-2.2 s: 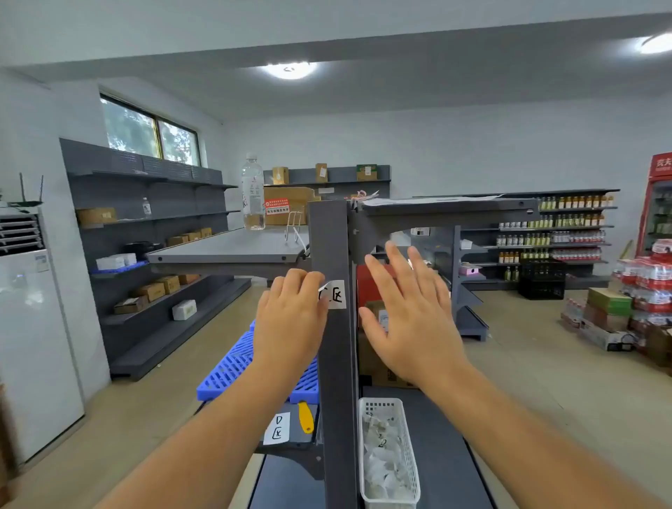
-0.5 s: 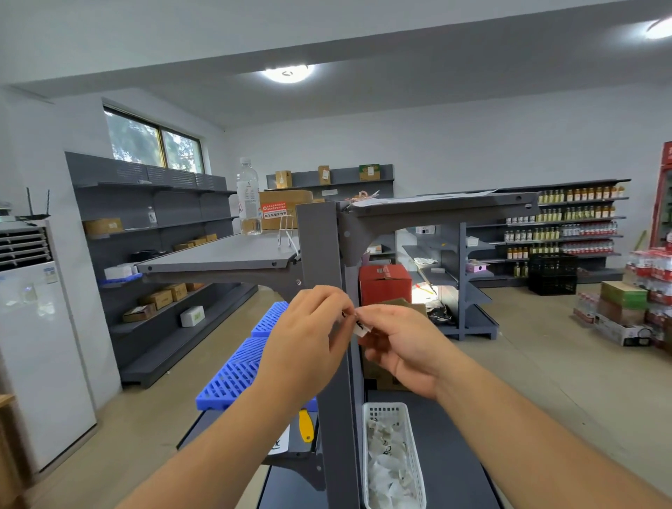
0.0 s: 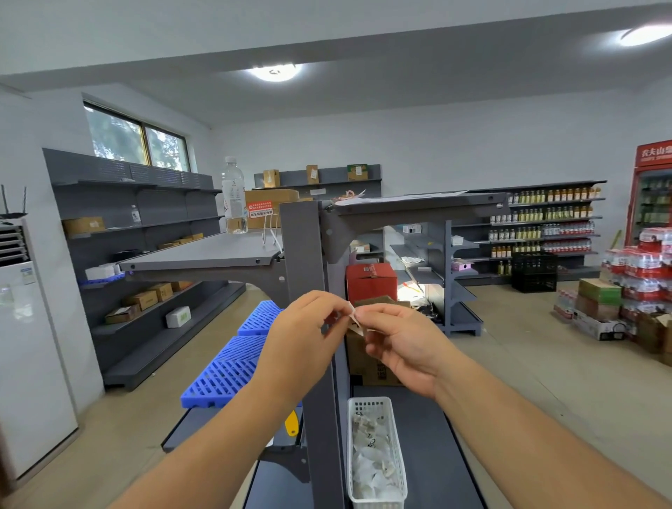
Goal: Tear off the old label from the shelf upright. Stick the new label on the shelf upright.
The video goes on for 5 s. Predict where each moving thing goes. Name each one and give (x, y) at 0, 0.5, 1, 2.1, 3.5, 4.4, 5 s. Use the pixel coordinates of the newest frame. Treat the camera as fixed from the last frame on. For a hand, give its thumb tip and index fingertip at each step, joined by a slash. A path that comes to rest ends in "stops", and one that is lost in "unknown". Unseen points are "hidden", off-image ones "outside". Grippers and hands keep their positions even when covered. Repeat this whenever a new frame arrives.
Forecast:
small old white label: (356, 319) (370, 342) (385, 365) hidden hidden hidden hidden
white label marked D区: (261, 432) (261, 432) (261, 432) (261, 432) (271, 391) (270, 365) (278, 363)
left hand: (343, 320)/(349, 313) (380, 348)/(389, 340) (391, 367)/(393, 346) (243, 383)/(249, 372) (257, 397)/(263, 401) (253, 359)/(258, 365) (264, 357)/(270, 364)
right hand: (353, 318)/(350, 316) (383, 347)/(375, 342) (386, 366)/(383, 366) (373, 415)/(368, 411) (277, 401)/(270, 420) (286, 388)/(274, 392) (289, 381)/(277, 383)

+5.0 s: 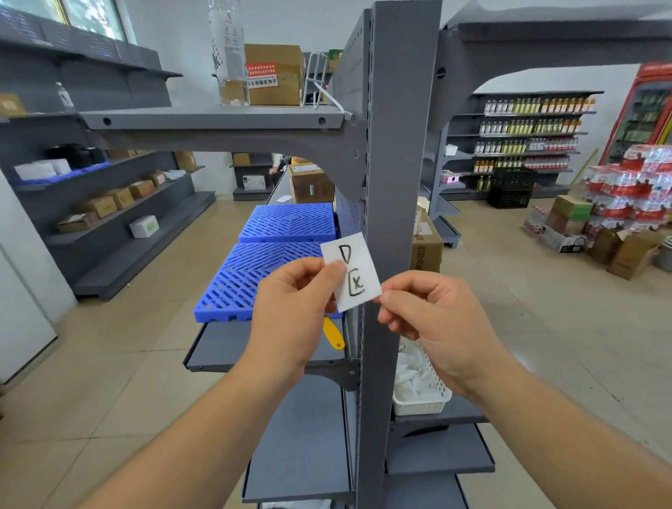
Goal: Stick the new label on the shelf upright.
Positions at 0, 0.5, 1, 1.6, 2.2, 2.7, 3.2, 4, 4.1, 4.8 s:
white label marked D区: (352, 271) (360, 266) (377, 293) (363, 278) (361, 283) (343, 292) (355, 278) (396, 240) (406, 227) (394, 203)
white label backing paper: hidden hidden hidden (408, 294) (442, 334) hidden hidden hidden hidden hidden
left hand: (336, 263)/(345, 272) (365, 281)/(363, 281) (368, 284)/(379, 291) (332, 260)/(346, 268) (323, 268)/(338, 277) (306, 281)/(320, 287) (321, 269)/(334, 276) (391, 260)/(395, 266) (374, 242)/(376, 249) (380, 199)/(374, 209)
right hand: (383, 294)/(373, 297) (383, 292)/(372, 295) (384, 291)/(371, 291) (436, 307)/(426, 309) (453, 339)/(461, 348) (417, 345)/(429, 350) (435, 284)/(434, 304) (421, 251)/(421, 268) (430, 237)/(429, 252) (415, 208)/(415, 221)

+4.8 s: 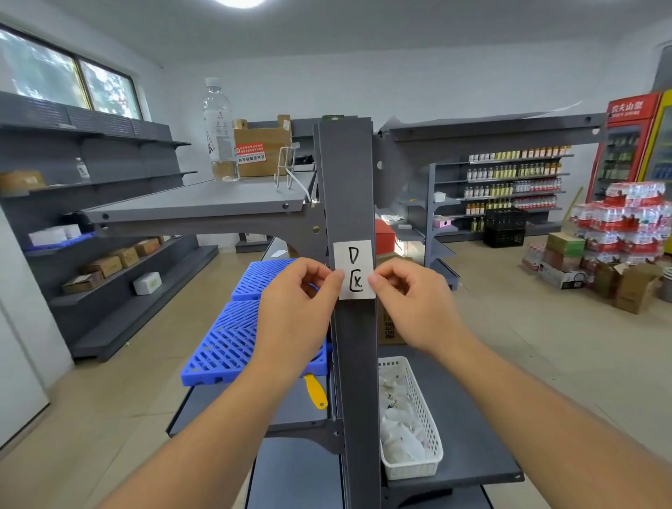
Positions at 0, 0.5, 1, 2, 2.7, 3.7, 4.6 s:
left hand: (338, 269)/(334, 278) (338, 268)/(333, 276) (342, 266)/(333, 277) (336, 243)/(330, 254) (339, 299)/(331, 296) (346, 282)/(331, 299) (335, 297)/(331, 307)
right hand: (370, 274)/(369, 287) (372, 276)/(370, 288) (370, 276)/(369, 288) (367, 246)/(374, 243) (370, 300)/(376, 297) (365, 272)/(378, 281) (375, 290)/(380, 288)

